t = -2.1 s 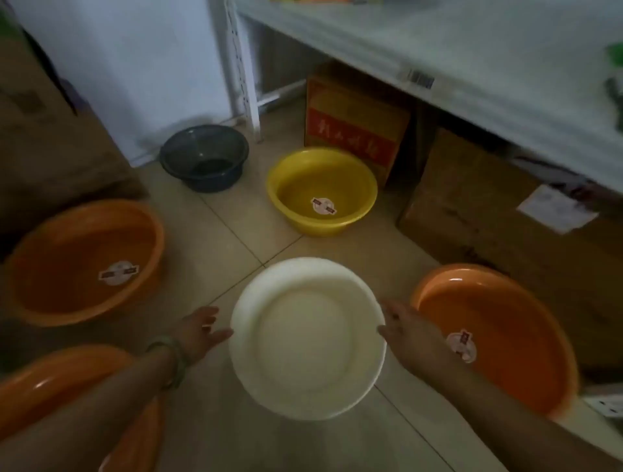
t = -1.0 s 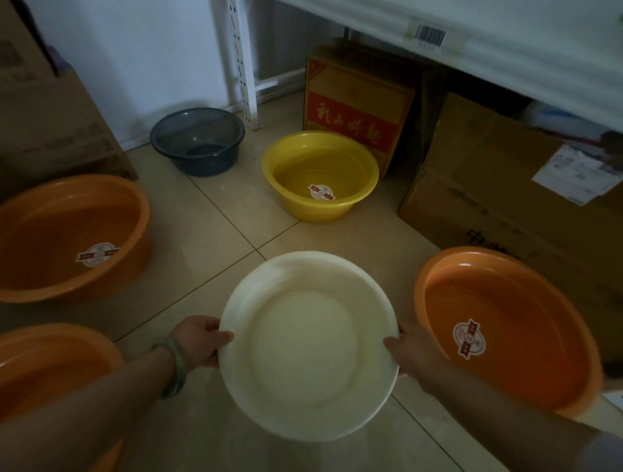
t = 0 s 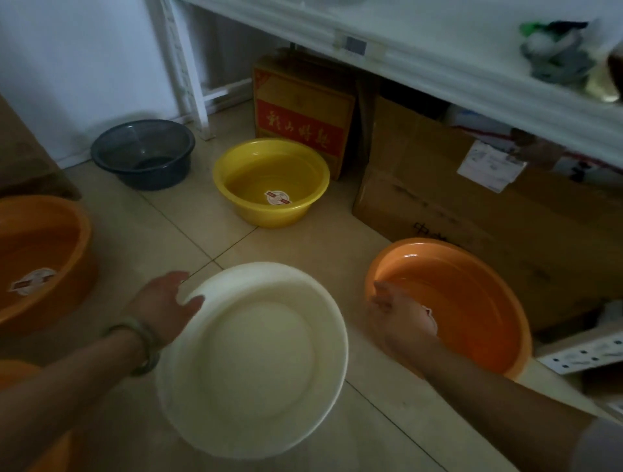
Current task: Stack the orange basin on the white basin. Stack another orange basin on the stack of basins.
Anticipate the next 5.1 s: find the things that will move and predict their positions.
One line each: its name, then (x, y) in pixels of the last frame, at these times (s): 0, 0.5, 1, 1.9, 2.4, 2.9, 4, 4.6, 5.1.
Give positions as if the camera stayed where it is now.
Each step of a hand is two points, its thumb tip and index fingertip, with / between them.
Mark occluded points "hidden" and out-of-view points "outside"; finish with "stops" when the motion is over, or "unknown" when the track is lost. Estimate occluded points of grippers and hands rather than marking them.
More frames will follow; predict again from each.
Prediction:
orange plastic basin: (450, 309) (450, 309) (446, 308) (259, 314) (256, 349) (280, 319) (285, 314) stops
orange plastic basin: (24, 414) (24, 414) (24, 414) (24, 414) (24, 414) (24, 414) (24, 414) (24, 414) outside
left hand: (205, 298)/(188, 273) (378, 292)/(371, 282) (383, 297)/(379, 289) (165, 314)/(144, 303) (173, 348)/(157, 337) (211, 311)/(192, 303) (46, 343)/(52, 332) outside outside
right hand: (368, 303)/(373, 282) (531, 323)/(528, 327) (530, 322)/(534, 328) (341, 284)/(350, 270) (331, 322)/(336, 305) (346, 300)/(355, 284) (268, 278)/(276, 243) (72, 354)/(70, 319) (44, 418)/(48, 395)

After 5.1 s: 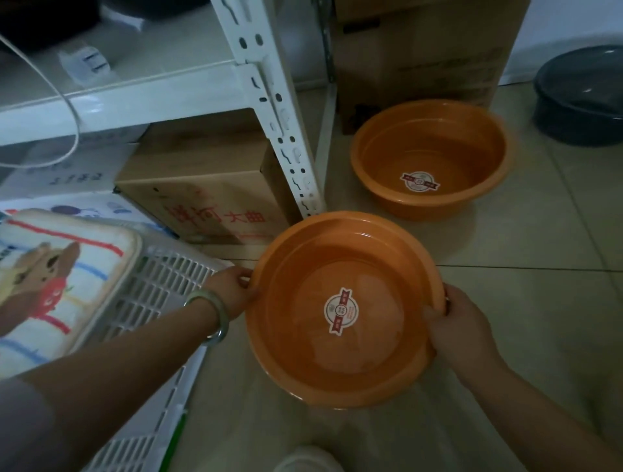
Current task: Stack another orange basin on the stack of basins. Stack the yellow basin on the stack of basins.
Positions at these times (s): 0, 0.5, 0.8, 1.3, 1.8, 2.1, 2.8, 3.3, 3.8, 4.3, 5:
orange plastic basin: (345, 308) (446, 286) (622, 279) outside outside outside outside outside outside (619, 299) (619, 299)
left hand: (261, 284)/(251, 268) (341, 240)/(336, 231) (458, 203)/(449, 188) outside outside outside (565, 223)/(564, 199) (552, 235)/(552, 216) (549, 233)/(538, 209) outside outside
right hand: (420, 305)/(420, 287) (557, 300)/(552, 286) outside outside outside outside outside outside outside outside outside

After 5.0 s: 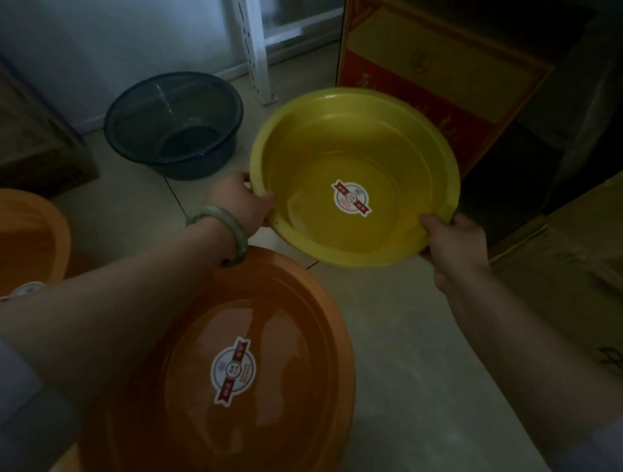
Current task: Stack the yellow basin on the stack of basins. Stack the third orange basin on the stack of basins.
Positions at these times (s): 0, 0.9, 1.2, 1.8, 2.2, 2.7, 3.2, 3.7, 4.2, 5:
yellow plastic basin: (354, 177) (211, 275) (206, 317) (211, 352) (226, 372) (242, 370) (253, 354) stops
orange plastic basin: (29, 243) (29, 243) (29, 243) (29, 243) (29, 243) (29, 243) (29, 243) (29, 243) (18, 280) outside
left hand: (272, 188)/(266, 179) outside outside outside (45, 411)/(55, 347) (92, 403)/(88, 338) outside/(9, 346) outside outside outside
right hand: (423, 214)/(430, 202) (347, 234)/(369, 174) (329, 285)/(352, 228) (323, 331)/(338, 269) (318, 345)/(326, 295) (316, 346)/(330, 303) (295, 304)/(332, 261) (126, 243)/(133, 201) (31, 257)/(77, 210) (25, 201)/(59, 158)

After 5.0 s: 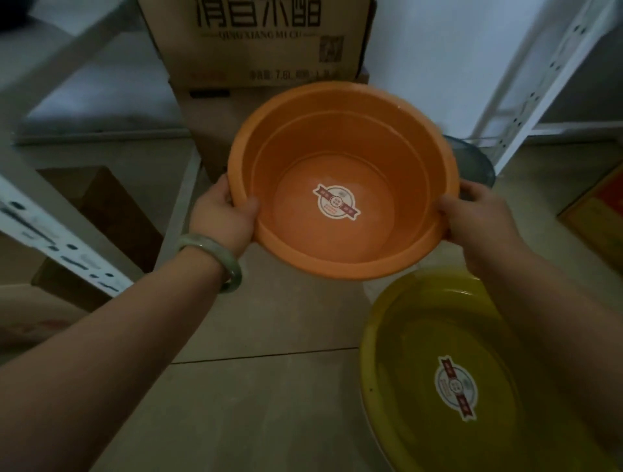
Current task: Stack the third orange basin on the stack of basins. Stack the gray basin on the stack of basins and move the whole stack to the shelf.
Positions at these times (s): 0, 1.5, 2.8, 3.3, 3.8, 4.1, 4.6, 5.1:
orange plastic basin: (344, 180) (466, 387) (476, 331) (476, 321) (484, 329) stops
gray translucent basin: (472, 163) (472, 163) (472, 163) (472, 163) (472, 163) (472, 163) (433, 168) (451, 145)
left hand: (261, 192)/(261, 168) (393, 340)/(394, 305) (438, 277)/(434, 251) (445, 258)/(440, 235) (419, 206)/(404, 211) (403, 174)/(381, 181) (391, 172)/(386, 173) (404, 148)/(409, 140)
right hand: (436, 200)/(447, 180) (606, 393)/(604, 352) (616, 326)/outside (607, 309)/outside (589, 239)/(603, 211) (538, 198)/(548, 177) (469, 195)/(472, 198) (502, 168)/(509, 166)

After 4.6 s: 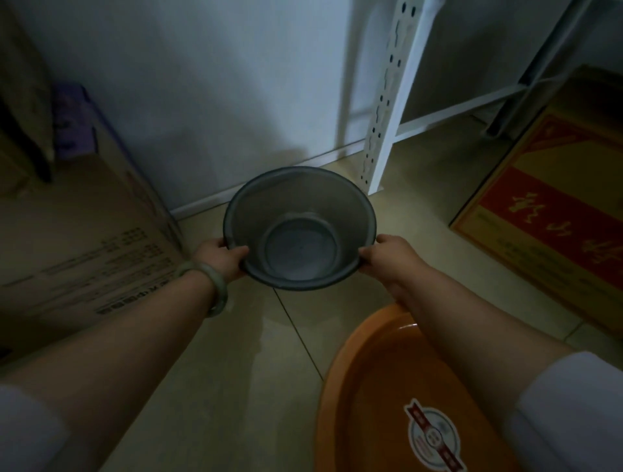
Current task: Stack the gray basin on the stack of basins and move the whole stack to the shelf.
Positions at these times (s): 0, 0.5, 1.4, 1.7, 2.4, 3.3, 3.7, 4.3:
orange plastic basin: (419, 404) (419, 404) (419, 404) (419, 404) (419, 404) outside outside outside
gray translucent basin: (300, 228) (306, 209) (545, 461) outside (464, 471) (458, 463) (463, 467) (484, 424)
left hand: (245, 250)/(242, 246) (239, 235)/(244, 218) (421, 460)/(429, 397) (400, 464)/(381, 375) (374, 451)/(364, 349) (353, 438)/(338, 432) (337, 428)/(343, 429) (349, 379)/(353, 387)
right hand: (356, 256)/(361, 250) (382, 226)/(389, 211) outside outside outside/(608, 400) outside outside outside

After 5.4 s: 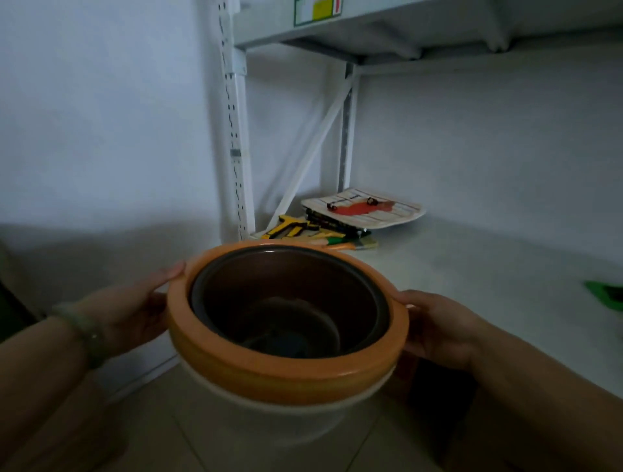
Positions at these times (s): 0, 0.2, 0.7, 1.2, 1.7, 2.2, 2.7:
white plastic basin: (284, 417) (320, 366) (453, 286) (523, 298) (521, 303) stops
yellow plastic basin: hidden hidden (458, 253) (526, 267) (525, 278) stops
orange plastic basin: (287, 367) (340, 299) (512, 212) (575, 241) (567, 255) (561, 255) (562, 256)
gray translucent basin: (289, 302) (326, 256) (460, 197) (531, 220) (529, 234) stops
left hand: (184, 265)/(196, 281) (224, 221)/(234, 241) (368, 167)/(367, 186) (448, 187)/(450, 199) (445, 207)/(457, 211) (445, 204)/(453, 211) (443, 200)/(448, 216)
right hand: (388, 298)/(378, 305) (428, 255)/(418, 268) (573, 199)/(554, 213) outside/(620, 235) outside outside/(622, 258) outside/(618, 257)

